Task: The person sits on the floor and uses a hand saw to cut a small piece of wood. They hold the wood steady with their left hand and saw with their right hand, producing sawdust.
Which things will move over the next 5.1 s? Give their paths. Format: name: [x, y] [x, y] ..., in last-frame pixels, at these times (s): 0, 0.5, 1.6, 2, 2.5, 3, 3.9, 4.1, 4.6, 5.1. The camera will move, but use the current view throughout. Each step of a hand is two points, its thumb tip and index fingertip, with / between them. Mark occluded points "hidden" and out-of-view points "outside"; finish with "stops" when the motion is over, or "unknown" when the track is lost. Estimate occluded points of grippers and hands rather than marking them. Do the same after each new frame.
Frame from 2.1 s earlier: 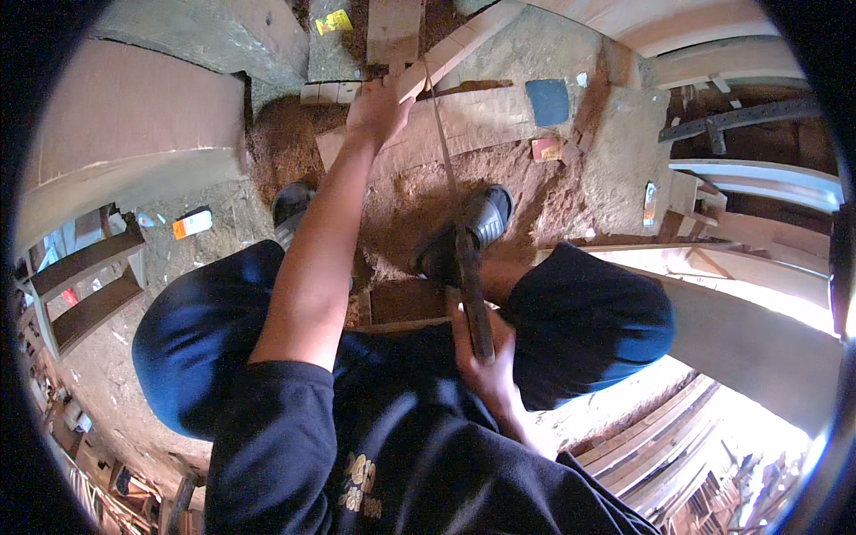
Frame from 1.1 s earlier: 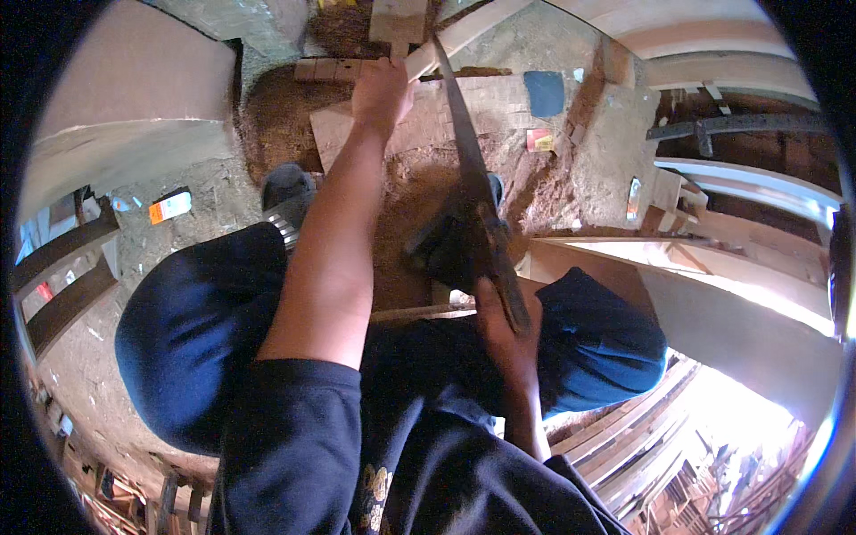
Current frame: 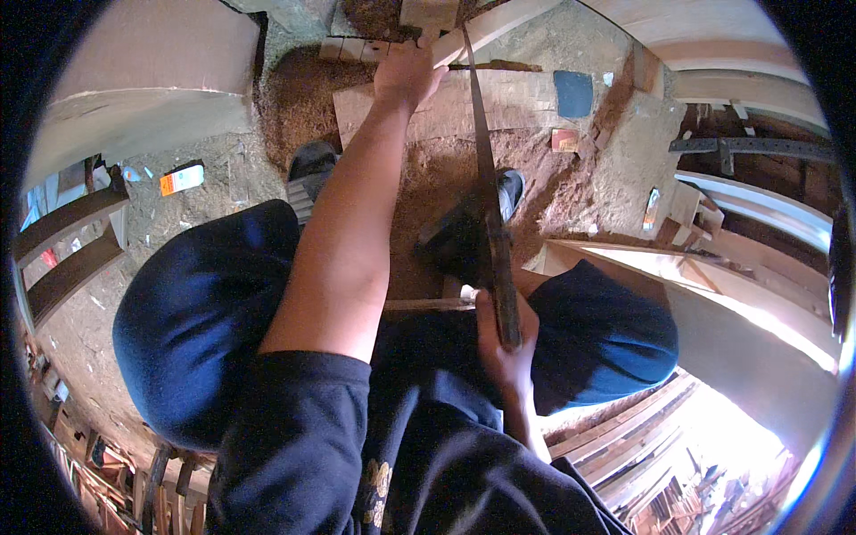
hand saw: [488, 187] [474, 185] [481, 197] [493, 185] [508, 174] [509, 198] [480, 174] [478, 187] [482, 178] [471, 162]
narrow wooden strip: [477, 32] [466, 32] [448, 42] [447, 38] stops
left hand: [443, 72]/[419, 48] [438, 70]/[412, 46] [428, 67]/[398, 41] [428, 69]/[399, 44] [430, 69]/[403, 47] [427, 68]/[399, 44] [430, 68]/[398, 42] stops
right hand: [482, 282]/[483, 292] [463, 281]/[465, 286] [470, 285]/[470, 291] [482, 276]/[479, 279] [507, 268]/[501, 275] [498, 296]/[499, 308] [468, 263]/[468, 268] [467, 276]/[467, 285] [466, 268]/[467, 275] [456, 253]/[456, 258]

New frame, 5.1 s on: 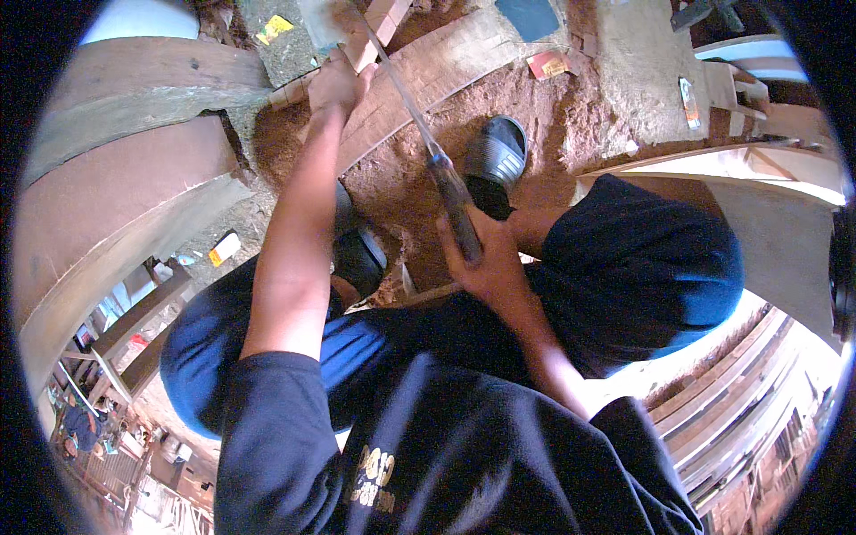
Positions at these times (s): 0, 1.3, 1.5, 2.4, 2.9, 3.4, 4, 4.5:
hand saw: [425, 134] [451, 155] [428, 125] [444, 150] [448, 148] [425, 132] [447, 153] [432, 134]
right hand: [446, 228]/[453, 232] [471, 249]/[479, 258] [448, 215]/[455, 224] [464, 246]/[472, 254] [465, 250]/[473, 257] [441, 232]/[447, 231] [461, 247]/[469, 257] [447, 224]/[451, 224]

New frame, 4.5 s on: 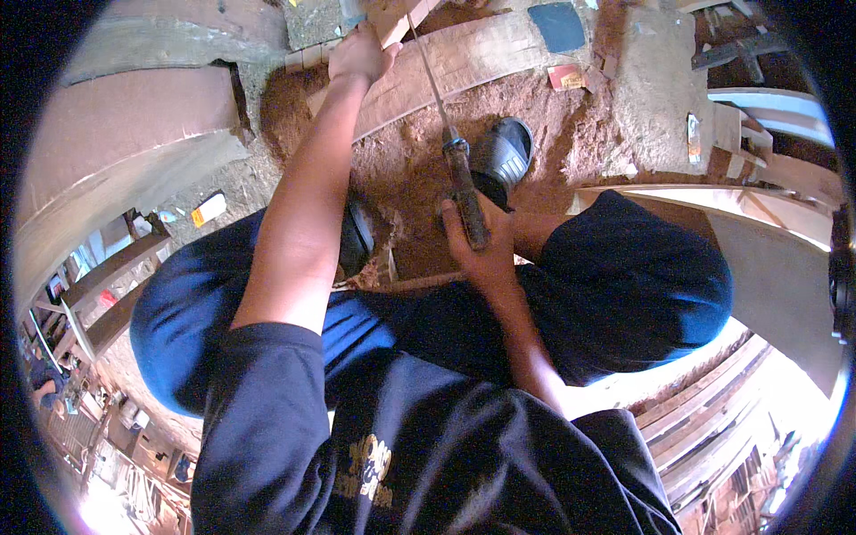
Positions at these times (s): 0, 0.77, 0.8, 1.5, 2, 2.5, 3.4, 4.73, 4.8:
hand saw: [445, 123] [442, 127] [447, 133] [436, 128] [450, 148] [451, 150] [444, 126] [474, 155] [476, 156]
narrow wooden strip: [405, 15] [400, 19] [406, 20] [396, 17] [401, 13] [399, 15] [395, 17] [419, 6] [423, 6]
left hand: [397, 46]/[361, 33] [394, 49]/[357, 38] [397, 50]/[360, 39] [400, 48]/[367, 34] [394, 47]/[360, 32] [396, 48]/[363, 31] [402, 45]/[370, 28] [409, 44]/[379, 34] [404, 45]/[375, 35]
right hand: [447, 215]/[450, 216] [448, 227]/[455, 234] [451, 235]/[458, 242] [445, 219]/[450, 225] [458, 249]/[464, 260] [458, 247]/[465, 255] [459, 214]/[465, 225] [508, 267]/[513, 281] [503, 266]/[509, 280]

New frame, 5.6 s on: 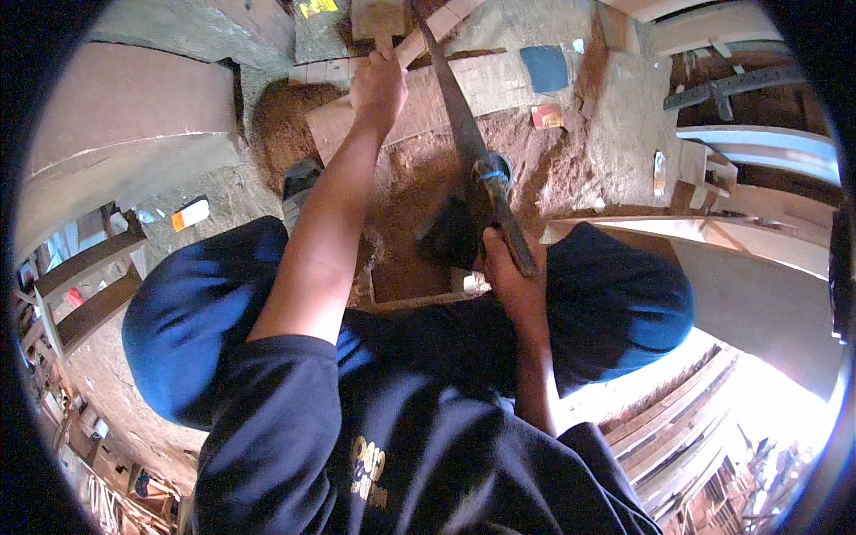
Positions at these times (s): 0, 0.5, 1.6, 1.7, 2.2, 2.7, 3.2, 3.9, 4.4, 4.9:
hand saw: [471, 144] [471, 166] [462, 158] [463, 164] [455, 134] [454, 152] [459, 151] [455, 158] [452, 152] [451, 145]
left hand: [396, 72]/[387, 57] [407, 74]/[384, 57] [396, 70]/[367, 51] [396, 70]/[366, 52] [396, 70]/[364, 52] [393, 69]/[363, 41] [353, 58]/[330, 47] [385, 75]/[372, 53] [394, 130]/[389, 118] [399, 137]/[393, 132]
right hand: [488, 242]/[487, 243] [479, 247]/[482, 260] [454, 240]/[456, 248] [458, 251]/[461, 260] [449, 218]/[452, 224] [453, 242]/[452, 247] [448, 239]/[450, 246] [450, 249]/[450, 249] [456, 252]/[454, 252] [461, 251]/[461, 255]

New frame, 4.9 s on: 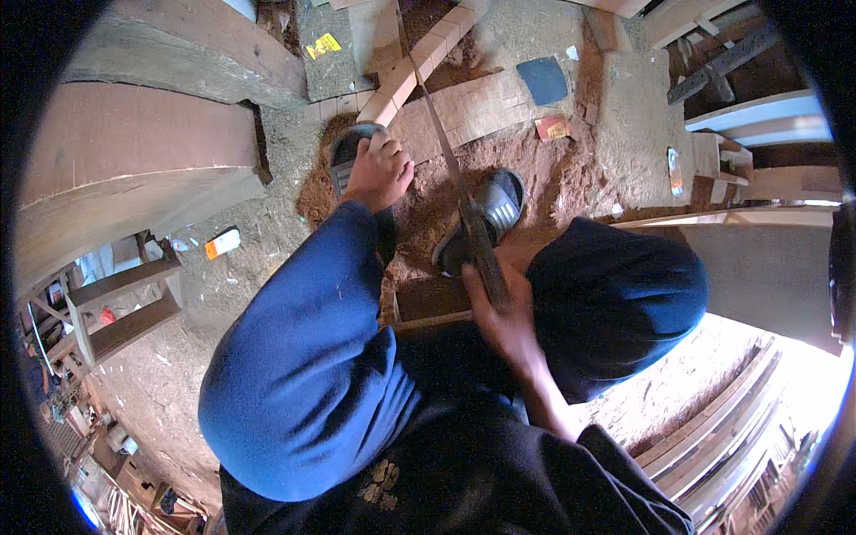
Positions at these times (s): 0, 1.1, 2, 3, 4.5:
narrow wooden strip: [417, 64] [430, 51] [435, 50] [424, 65] [415, 64]
left hand: [411, 164]/[405, 160] [383, 114]/[369, 102] [404, 86]/[365, 95] [372, 85]/[361, 91] [373, 88]/[361, 94]
right hand: [469, 263]/[472, 267] [465, 250]/[470, 256] [456, 247]/[461, 252] [458, 238]/[460, 243] [468, 261]/[471, 264]

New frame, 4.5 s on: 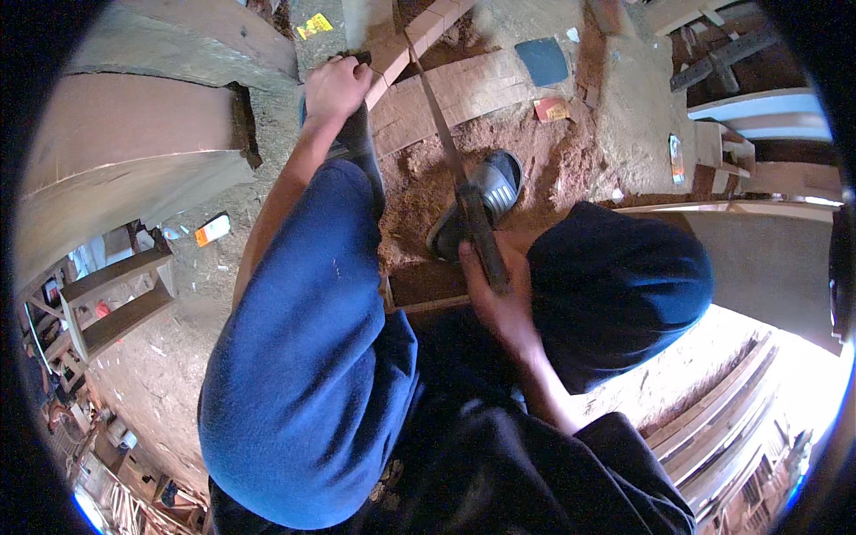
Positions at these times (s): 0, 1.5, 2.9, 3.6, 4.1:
hand saw: [453, 158] [446, 161] [457, 167] [443, 134] [458, 145]
right hand: [464, 244]/[467, 246] [455, 254]/[460, 260] [470, 264]/[472, 263] [452, 230]/[454, 233] [467, 247]/[467, 246]

